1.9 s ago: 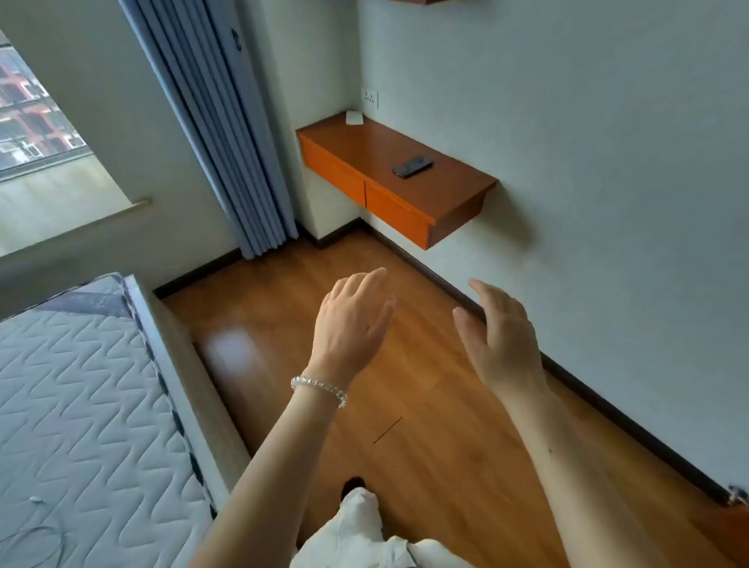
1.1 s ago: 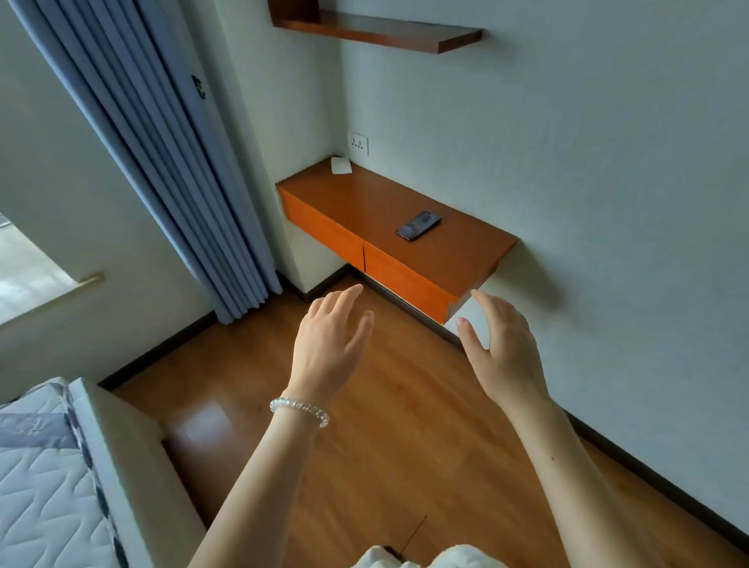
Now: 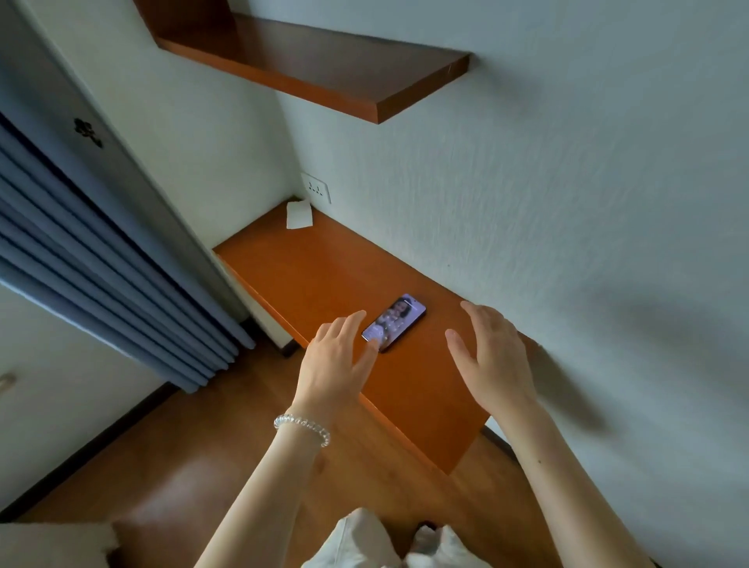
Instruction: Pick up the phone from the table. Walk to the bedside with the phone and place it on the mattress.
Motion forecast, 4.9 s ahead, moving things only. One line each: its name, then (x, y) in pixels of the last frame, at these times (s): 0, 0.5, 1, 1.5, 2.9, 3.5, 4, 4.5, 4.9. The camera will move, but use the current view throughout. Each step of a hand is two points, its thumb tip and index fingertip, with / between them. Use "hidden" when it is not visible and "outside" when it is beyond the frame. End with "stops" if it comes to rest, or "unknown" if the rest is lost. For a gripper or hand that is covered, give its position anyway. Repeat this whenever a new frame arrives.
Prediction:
smartphone with purple screen: (393, 322) (393, 322) (393, 322) (395, 316) (490, 358) outside outside hidden hidden
left hand: (376, 332)/(362, 305) (382, 285)/(375, 260) (381, 294)/(380, 276) (364, 299)/(366, 283) (443, 299)/(456, 291) outside outside unknown
right hand: (448, 329)/(463, 301) (425, 284)/(443, 266) (398, 295)/(423, 285) (373, 310)/(416, 321) (467, 375)/(505, 341) outside outside unknown

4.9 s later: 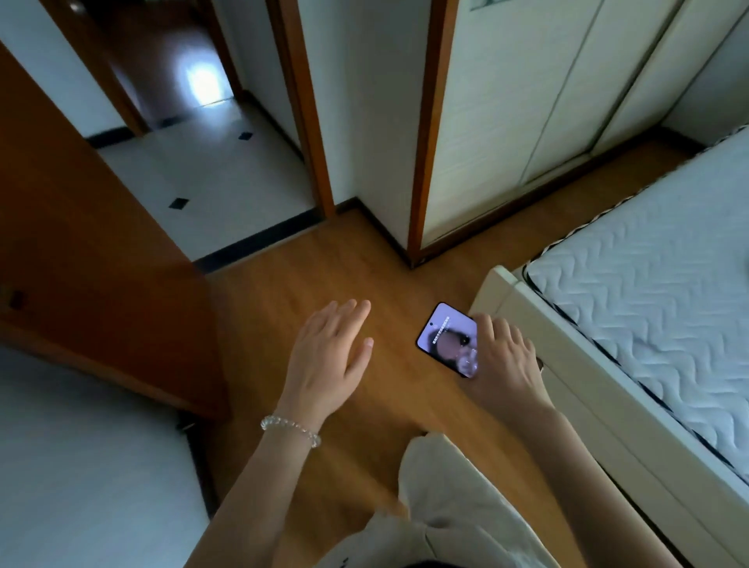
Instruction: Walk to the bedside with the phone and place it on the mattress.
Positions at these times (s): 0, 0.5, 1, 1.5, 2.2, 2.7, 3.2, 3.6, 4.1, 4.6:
smartphone with purple screen: (467, 348) (520, 220) (548, 169) (558, 112) (653, 91) (700, 81) (733, 51) (748, 35) outside outside
left hand: (369, 338)/(365, 302) (453, 180)/(449, 167) (498, 127)/(498, 121) (522, 70)/(529, 68) (623, 48)/(632, 46) (662, 41)/(667, 41) (699, 13)/(707, 12) (712, 5)/(719, 5) outside outside
right hand: (462, 369)/(473, 329) (510, 233)/(528, 212) (542, 181)/(556, 164) (546, 121)/(568, 109) (635, 101)/(661, 92) (682, 91)/(710, 83) (715, 63)/(744, 54) (731, 47)/outside outside outside

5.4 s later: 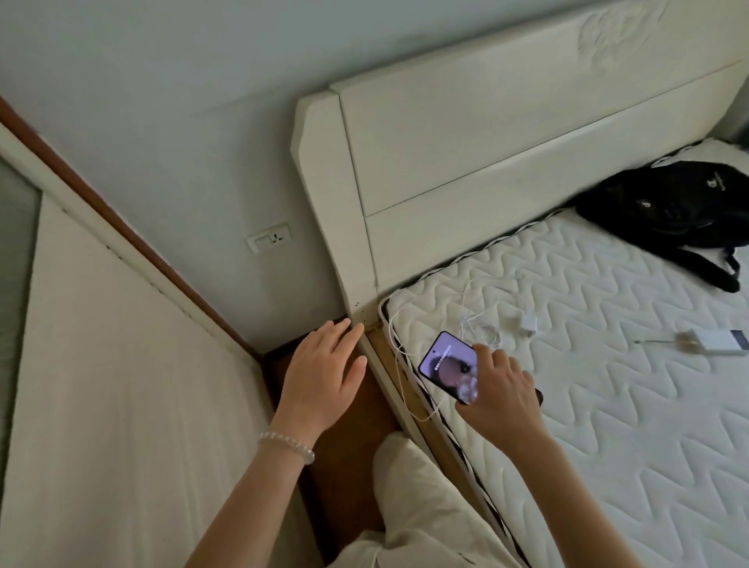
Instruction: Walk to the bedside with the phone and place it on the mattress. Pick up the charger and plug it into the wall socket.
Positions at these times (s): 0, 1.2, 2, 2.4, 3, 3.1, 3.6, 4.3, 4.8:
smartphone with purple screen: (469, 376) (524, 330) (572, 409) (565, 418) stops
white charger plug: (528, 324) (528, 324) (528, 324) (528, 324) (528, 324) (528, 324) (525, 320) (547, 288) (552, 236)
white charging cable: (477, 331) (477, 331) (477, 331) (477, 331) (477, 331) (477, 331) (477, 331) (486, 301) (502, 269)
left hand: (362, 354)/(358, 325) (481, 232)/(497, 229) (554, 348)/(564, 343) (543, 358)/(553, 351) (535, 353)/(545, 345) (533, 345)/(543, 337) (496, 307)/(503, 299) (484, 271)/(489, 270) (509, 238)/(514, 242)
right hand: (463, 396)/(472, 355) (504, 324)/(544, 322) (555, 393)/(584, 412) (550, 404)/(574, 420) (553, 388)/(590, 406) (557, 372)/(592, 384) (517, 318)/(529, 322) (531, 285)/(554, 279) (550, 248)/(552, 232)

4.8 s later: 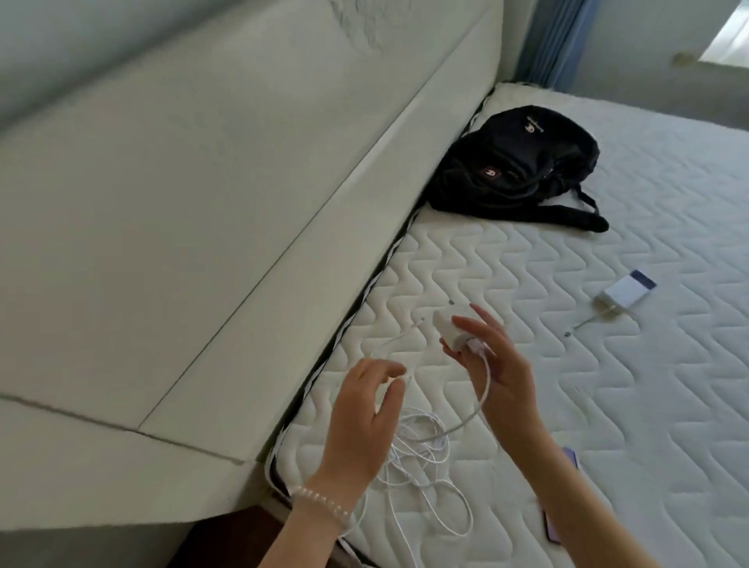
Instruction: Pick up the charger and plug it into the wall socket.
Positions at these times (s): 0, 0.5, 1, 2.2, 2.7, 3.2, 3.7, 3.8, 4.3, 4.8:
white charger plug: (455, 327) (314, 359) outside outside (3, 557) (1, 556) outside outside outside outside
white charging cable: (418, 445) (384, 512) outside (118, 525) (240, 484) (354, 445) (371, 431) (375, 429) (410, 435) (410, 435)
left hand: (399, 379)/(409, 373) (301, 373)/(314, 371) outside outside outside outside outside outside outside outside
right hand: (462, 348)/(454, 325) (354, 378)/(309, 352) outside outside outside/(15, 548) outside/(13, 547) outside/(9, 537) outside/(7, 534) outside outside/(82, 558)

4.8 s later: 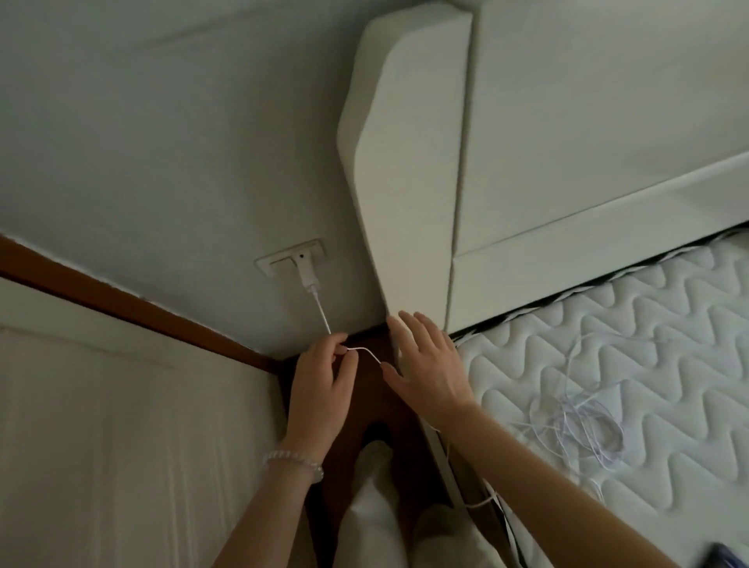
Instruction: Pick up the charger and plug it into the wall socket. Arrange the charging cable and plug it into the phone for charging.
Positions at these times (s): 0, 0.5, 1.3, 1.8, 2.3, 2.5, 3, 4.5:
white charging cable: (582, 430) (582, 430) (582, 430) (582, 430) (580, 432) (588, 428) (583, 426) (608, 442)
left hand: (354, 349)/(353, 336) (525, 372)/(519, 363) (538, 416)/(540, 403) (482, 394)/(487, 386) (469, 384)/(473, 376) (481, 377)/(484, 369) (545, 391)/(550, 389) (621, 480)/(625, 480)
right hand: (384, 364)/(393, 317) (567, 420)/(593, 389) (594, 500)/(626, 492) (519, 439)/(526, 415) (487, 418)/(490, 418) (535, 395)/(533, 398) (578, 434)/(582, 430) (707, 467)/(707, 464)

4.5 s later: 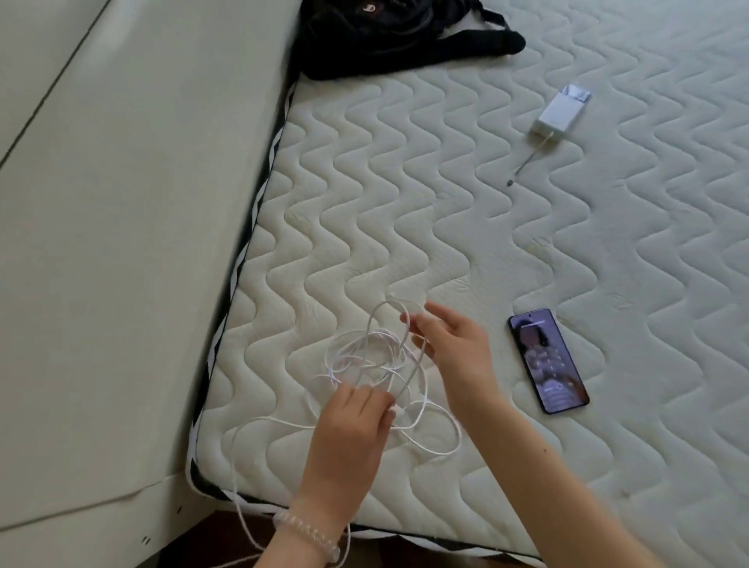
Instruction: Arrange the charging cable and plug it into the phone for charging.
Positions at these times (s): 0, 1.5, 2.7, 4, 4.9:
smartphone with purple screen: (548, 361) (553, 354) (595, 321) (523, 334) (490, 307)
white charging cable: (374, 365) (415, 366) (433, 367) (389, 367) (384, 365)
left hand: (393, 412)/(394, 408) (527, 343)/(534, 352) (564, 359)/(561, 388) (500, 314)/(498, 332) (462, 292)/(464, 290)
right hand: (416, 316)/(421, 305) (533, 366)/(566, 348) (569, 302)/(592, 329) (534, 337)/(536, 344) (516, 316)/(508, 293)

